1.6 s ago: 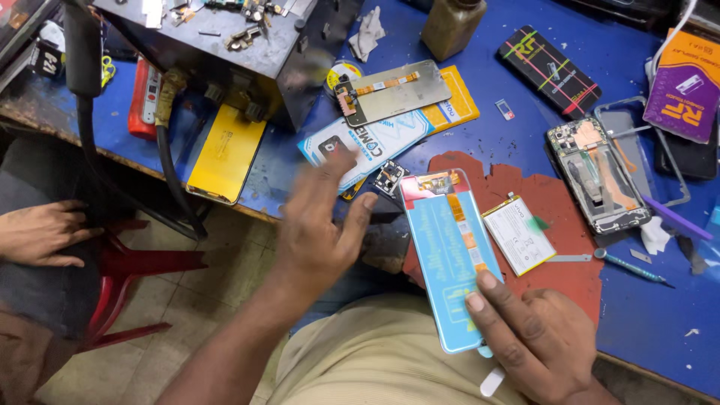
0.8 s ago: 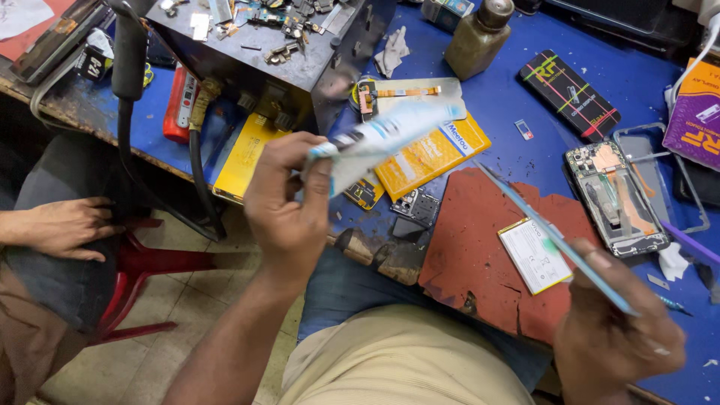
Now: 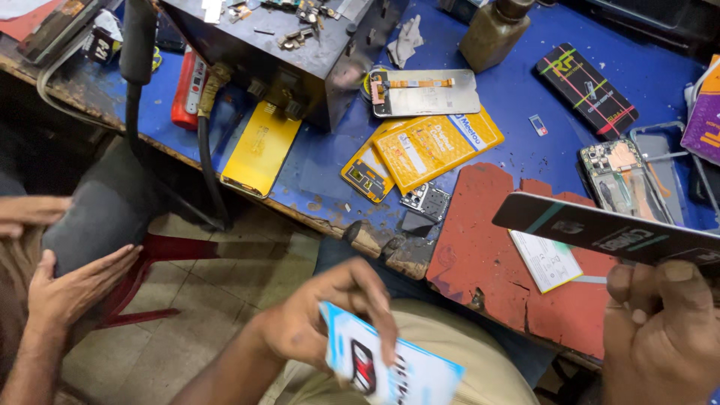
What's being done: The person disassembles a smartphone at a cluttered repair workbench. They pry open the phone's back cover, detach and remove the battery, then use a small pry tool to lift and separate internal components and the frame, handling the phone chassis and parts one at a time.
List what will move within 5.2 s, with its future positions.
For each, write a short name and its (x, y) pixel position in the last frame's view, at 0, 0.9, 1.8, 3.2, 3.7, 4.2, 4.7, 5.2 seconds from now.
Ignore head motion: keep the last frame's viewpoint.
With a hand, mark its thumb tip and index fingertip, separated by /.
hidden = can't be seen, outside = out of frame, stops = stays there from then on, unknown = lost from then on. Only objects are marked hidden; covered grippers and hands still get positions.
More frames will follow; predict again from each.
phone display with blue film: (608, 231) (569, 225) (503, 316) hidden hidden hidden hidden hidden
white and blue packet: (388, 362) (358, 299) (354, 306) (43, 206) hidden hidden hidden hidden
opened phone chassis: (624, 182) (624, 182) (624, 182) (624, 182) (624, 182) (624, 182) (635, 187) (687, 200)
metal tweezers: hidden hidden (663, 385) (490, 251) (627, 291) (631, 325) hidden hidden
left hand: (337, 375)/(380, 312) (348, 316)/(369, 273) (351, 358)/(404, 242) outside unknown
right hand: (665, 280)/(663, 310) (608, 242)/(618, 244) (560, 350)/(565, 323) (451, 244)/(453, 224) (617, 297)/(623, 275) (623, 326)/(649, 314) (593, 252)/(661, 206) (648, 276)/outside

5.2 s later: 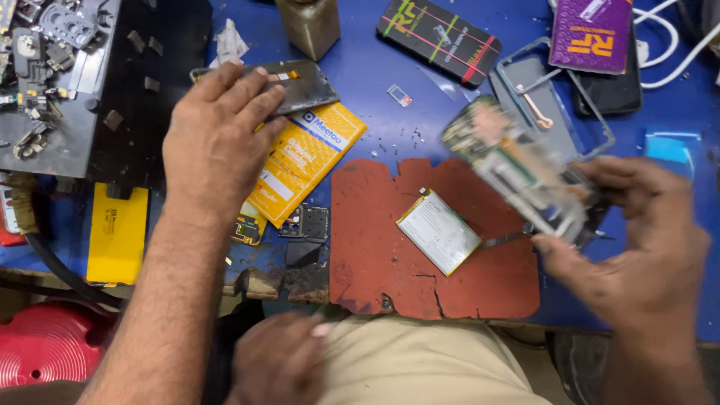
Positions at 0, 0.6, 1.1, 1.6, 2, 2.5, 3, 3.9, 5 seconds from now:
opened phone chassis: (520, 171) (427, 251) (403, 232) (407, 239) (400, 239) (411, 224) (396, 228) (387, 268) (401, 267)
metal tweezers: hidden (578, 245) (556, 252) (639, 233) (622, 226) (448, 301) (567, 296) (608, 237) (496, 345)
left hand: (280, 105)/(281, 61) (417, 253)/(444, 179) (413, 233)/(445, 192) (436, 251)/(456, 206) (430, 248)/(449, 207) (423, 227)/(446, 176) (425, 248)/(463, 202) (420, 280)/(438, 237) (419, 263)/(447, 239)
right hand: (535, 233)/(609, 164) (626, 220)/(633, 204) (559, 259)/(572, 239) (648, 236)/(638, 227) (615, 231)/(610, 213) (448, 279)/(419, 255) (538, 220)/(535, 180) (639, 247)/(595, 239) (441, 307)/(468, 300)

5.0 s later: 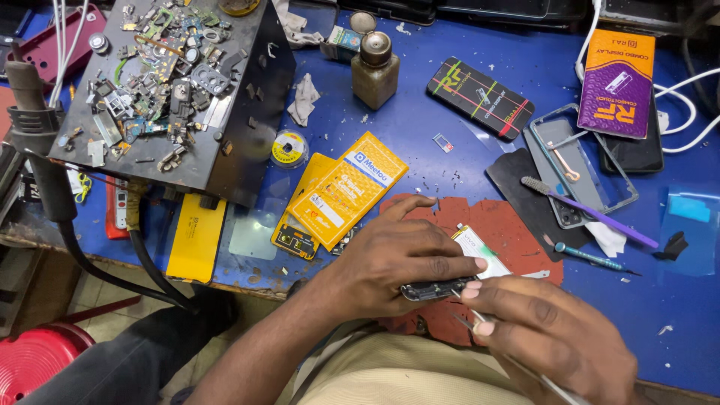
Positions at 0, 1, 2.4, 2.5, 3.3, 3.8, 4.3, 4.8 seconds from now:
opened phone chassis: (439, 289) (435, 300) (438, 305) (436, 306) (437, 302) (436, 305) stops
metal tweezers: (523, 362) (563, 335) (556, 366) (557, 367) (554, 360) (552, 364) (560, 352) (565, 358)
left hand: (451, 290)/(479, 269) (442, 312)/(480, 289) (442, 314)/(484, 287) (440, 317)/(483, 290) (450, 307)/(484, 290) (434, 320)/(480, 289) (441, 319)/(477, 297) (436, 314)/(477, 291)
right hand: (472, 329)/(499, 321) (491, 325)/(520, 318) (477, 341)/(507, 330) (477, 339)/(513, 332) (478, 341)/(519, 326) (476, 343)/(502, 328) (474, 340)/(516, 323) (480, 339)/(519, 324)

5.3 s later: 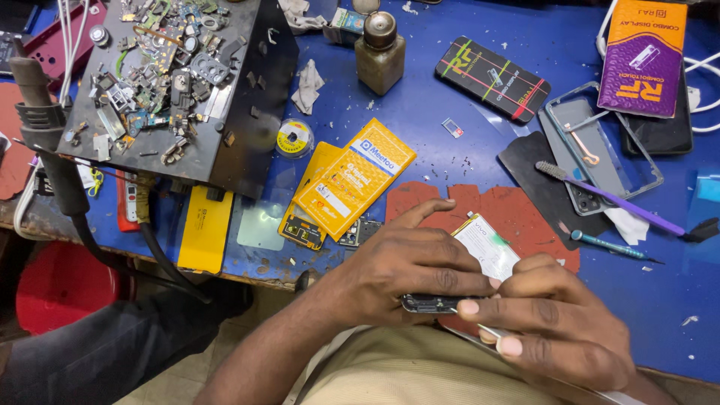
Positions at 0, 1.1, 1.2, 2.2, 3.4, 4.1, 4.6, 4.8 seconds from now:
opened phone chassis: (439, 304) (425, 327) (442, 333) (416, 283) (400, 281) (435, 263) (428, 265) (429, 265)
white phone battery: (486, 246) (486, 246) (486, 246) (486, 246) (539, 240) (712, 276) (695, 271) (695, 271)
metal tweezers: (546, 369) hidden hidden (537, 287) (551, 272) outside (680, 293) (658, 282)
teal precision screwdriver: (612, 246) (612, 246) (612, 246) (612, 246) (612, 246) (612, 246) (591, 246) (634, 252)
left hand: (450, 318)/(489, 289) (493, 389)/(538, 376) (440, 360)/(493, 309) (430, 333)/(439, 240) (406, 323)/(403, 249) (443, 311)/(452, 244) (430, 312)/(444, 262) (408, 294)/(427, 268)
right hand: (488, 350)/(513, 337) (641, 323)/(659, 317) (669, 296)/(643, 319) (489, 311)/(480, 280) (538, 274)/(569, 219) (693, 319)/outside (615, 263)/(621, 254) (638, 256)/(650, 257)

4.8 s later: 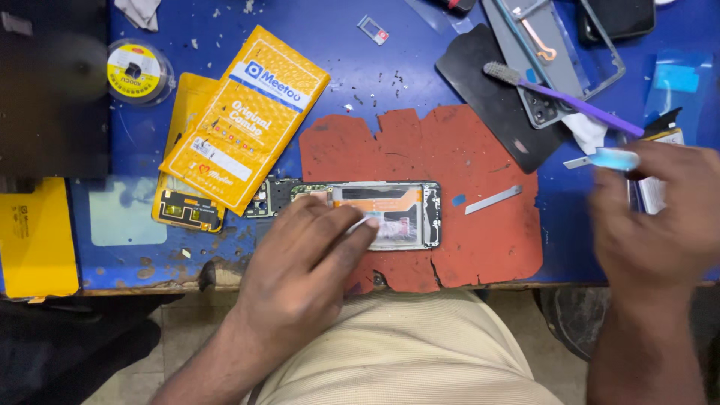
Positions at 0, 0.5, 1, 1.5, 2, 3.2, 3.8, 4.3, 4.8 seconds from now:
teal precision screwdriver: (614, 161) (478, 208) (473, 201) (451, 199) (454, 198) (469, 192) (438, 196) stops
left hand: (349, 255)/(367, 221) (339, 262)/(354, 240) (329, 263)/(350, 231) (356, 204)/(385, 166) (402, 187)/(415, 178) (404, 197)/(413, 182) stops
right hand: (597, 162)/(611, 161) (478, 216)/(511, 190) (473, 215)/(502, 189) (489, 207)/(458, 189) (481, 195)/(462, 180) (470, 195)/(490, 167) (464, 201)/(465, 189) (458, 219)/(440, 204) (470, 234)/(443, 193)

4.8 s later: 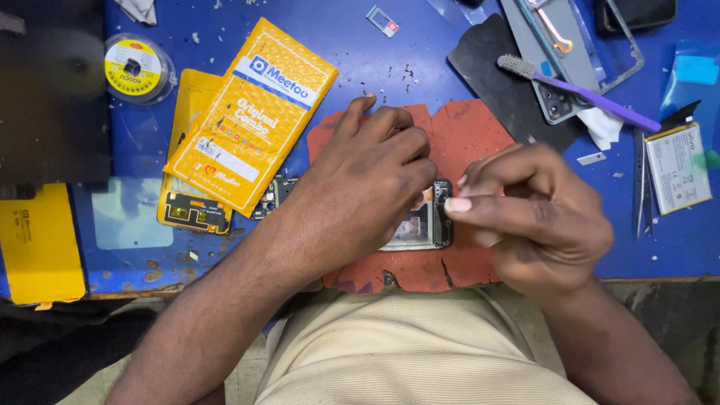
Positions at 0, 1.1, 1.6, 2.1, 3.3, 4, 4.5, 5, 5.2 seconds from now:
teal precision screwdriver: (459, 205) (455, 200) (454, 201) (454, 199) (478, 212) (519, 202) (467, 192) (461, 195) (460, 190)
left hand: (414, 196)/(419, 179) (409, 194)/(419, 179) (409, 197)/(419, 184) (408, 197)/(420, 182) (407, 198)/(420, 185) (396, 159)/(403, 148) (411, 239)/(418, 170) (405, 257)/(415, 173) (406, 261)/(416, 175)
right hand: (483, 237)/(458, 198) (478, 198)/(464, 184) (472, 204)/(467, 189) (486, 214)/(471, 190) (475, 213)/(497, 188) (510, 206)/(503, 168) (442, 256)/(457, 178) (438, 257)/(451, 181) (440, 259)/(457, 182)

